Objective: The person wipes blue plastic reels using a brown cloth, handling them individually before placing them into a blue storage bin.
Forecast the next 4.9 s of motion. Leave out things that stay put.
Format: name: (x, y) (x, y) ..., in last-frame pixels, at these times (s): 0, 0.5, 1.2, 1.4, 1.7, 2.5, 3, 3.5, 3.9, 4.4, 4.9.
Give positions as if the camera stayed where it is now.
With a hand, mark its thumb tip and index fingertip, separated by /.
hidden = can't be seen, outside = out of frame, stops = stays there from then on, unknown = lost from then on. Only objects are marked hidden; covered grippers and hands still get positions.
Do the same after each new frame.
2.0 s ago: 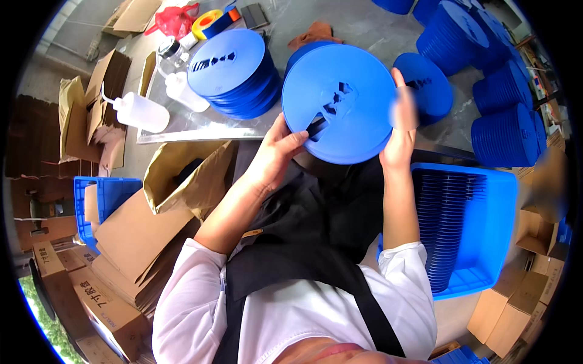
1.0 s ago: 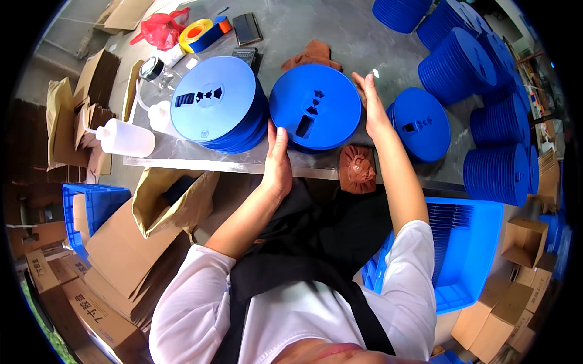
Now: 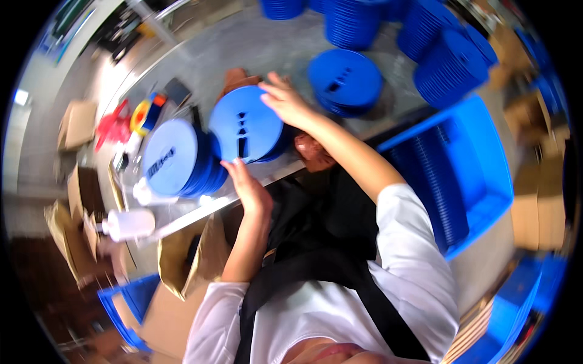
blue plastic reel: (246, 124) (269, 124) (281, 128) (282, 128) (285, 125) (256, 117) (255, 127) (264, 120) (263, 114) (412, 111) (475, 170)
stack of blue plastic reels: (251, 129) (251, 129) (251, 129) (251, 129) (251, 129) (256, 122) (254, 132) (265, 123) (265, 117) (403, 112) (476, 183)
left hand: (238, 159)/(225, 159) (272, 152)/(225, 143) (251, 148)/(236, 135) (274, 151)/(235, 135) (262, 156)/(244, 136) (255, 151)/(225, 142) (255, 182)/(226, 170) (246, 167)/(238, 158) (230, 153)/(237, 136) (334, 108)/(354, 92) (454, 166)/(457, 177)
right hand: (263, 97)/(262, 84) (332, 133)/(330, 101) (333, 152)/(342, 119) (332, 149)/(340, 118) (338, 133)/(338, 107) (288, 87)/(282, 87) (289, 96)/(284, 91) (294, 77)/(281, 91) (300, 79)/(279, 91) (474, 157)/(464, 107) (501, 165)/(493, 173)

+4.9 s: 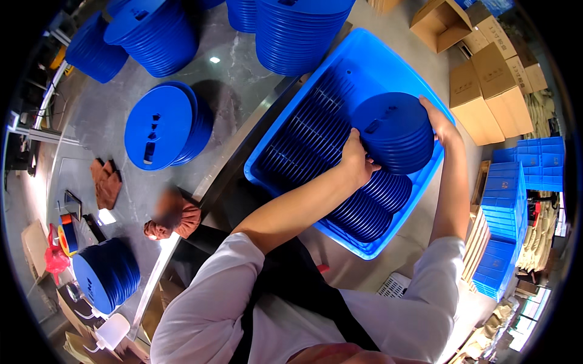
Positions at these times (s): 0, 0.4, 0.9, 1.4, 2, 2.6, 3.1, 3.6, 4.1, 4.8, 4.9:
blue plastic reel: (386, 116) (359, 104) hidden hidden hidden hidden hidden hidden hidden hidden hidden
stack of blue plastic reels: (394, 133) (370, 112) (365, 113) (360, 118) stops
stack of blue plastic reels: (100, 279) (100, 279) (100, 279) (100, 279) (100, 279) (100, 279) (100, 269) (94, 286) (276, 188) (406, 149) (402, 144)
left hand: (354, 128)/(367, 134) (333, 122)/(354, 134) (330, 126)/(352, 142) (310, 141)/(326, 146) (174, 279)/(186, 255) (122, 310)/(120, 294) (104, 298)/(99, 278) (102, 318)/(90, 292) (196, 199)/(213, 165) (377, 156)/(392, 156) (375, 153)/(391, 154)
right hand: (420, 96)/(414, 106) (373, 78)/(381, 87) (360, 70)/(372, 79) (379, 99)/(384, 94) (368, 97)/(381, 90) (126, 255)/(113, 236) (92, 246)/(93, 227) (114, 263)/(92, 226) (370, 211)/(354, 135) (418, 110)/(418, 117) (410, 105)/(409, 111)

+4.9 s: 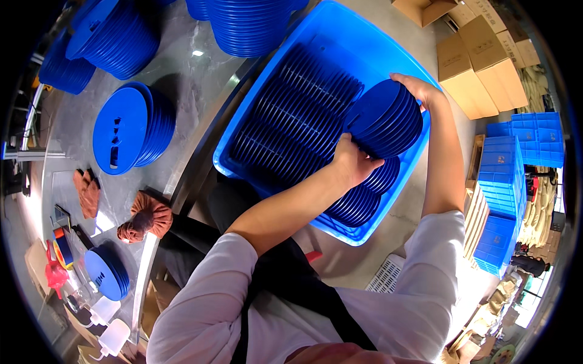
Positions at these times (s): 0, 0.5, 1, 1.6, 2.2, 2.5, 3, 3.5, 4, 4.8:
stack of blue plastic reels: (384, 119) (373, 122) hidden hidden hidden hidden (370, 115) stops
short stack of blue plastic reels: (108, 271) (108, 271) (108, 271) (108, 271) (102, 272) (106, 247) (277, 192) (255, 201) (251, 203) (247, 209)
left hand: (354, 131)/(373, 130) (323, 142)/(338, 156) (170, 240)/(192, 219) (129, 295)/(127, 285) (113, 300)/(102, 285) (102, 272)/(89, 247) (240, 188)/(219, 178) (222, 190)/(206, 175) (253, 234)/(184, 188) (205, 211)/(189, 181)
right hand: (390, 76)/(390, 83) (363, 72)/(369, 81) (375, 76)/(371, 65) (108, 246)/(106, 230) (110, 241)/(101, 222) (153, 217)/(135, 164) (324, 184)/(326, 159) (294, 190)/(296, 168) (292, 189)/(295, 167) (291, 196)/(295, 172)

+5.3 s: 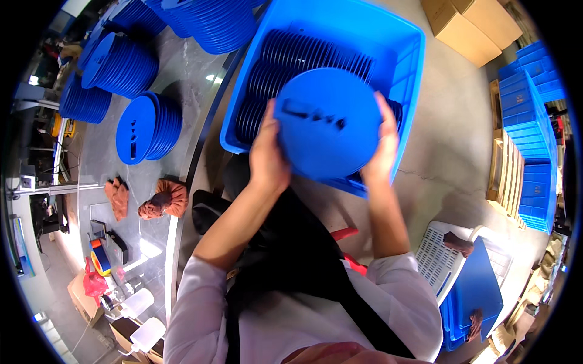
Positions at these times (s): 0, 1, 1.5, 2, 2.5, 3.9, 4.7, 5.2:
short stack of blue plastic reels: (328, 124) (380, 83) hidden hidden hidden hidden hidden hidden
left hand: (272, 122)/(279, 102) (307, 127)/(330, 133) (177, 254)/(154, 247) (205, 261)/(189, 250) (32, 206)/(33, 198) unknown
right hand: (387, 121)/(373, 99) (373, 54)/(381, 55) (259, 206)/(238, 200) (249, 212)/(251, 206) (46, 185)/(50, 185) unknown

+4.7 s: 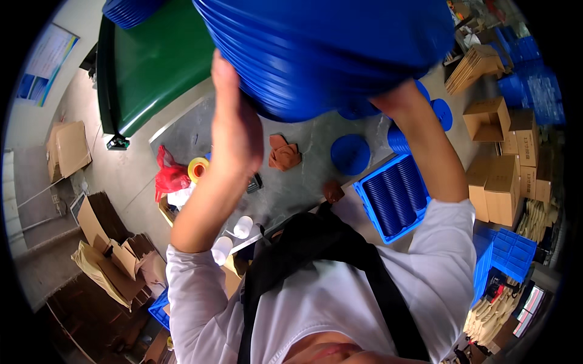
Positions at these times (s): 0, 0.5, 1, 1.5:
tall stack of blue plastic reels: (319, 50) (344, 130) (297, 124) (287, 116)
left hand: (212, 62)/(235, 41) (304, 147)/(312, 138) (288, 131)/(286, 126) (282, 130)/(281, 125)
right hand: (369, 30)/(330, 23) (374, 127)/(355, 125) (327, 118)/(316, 114) (343, 146)/(337, 134)

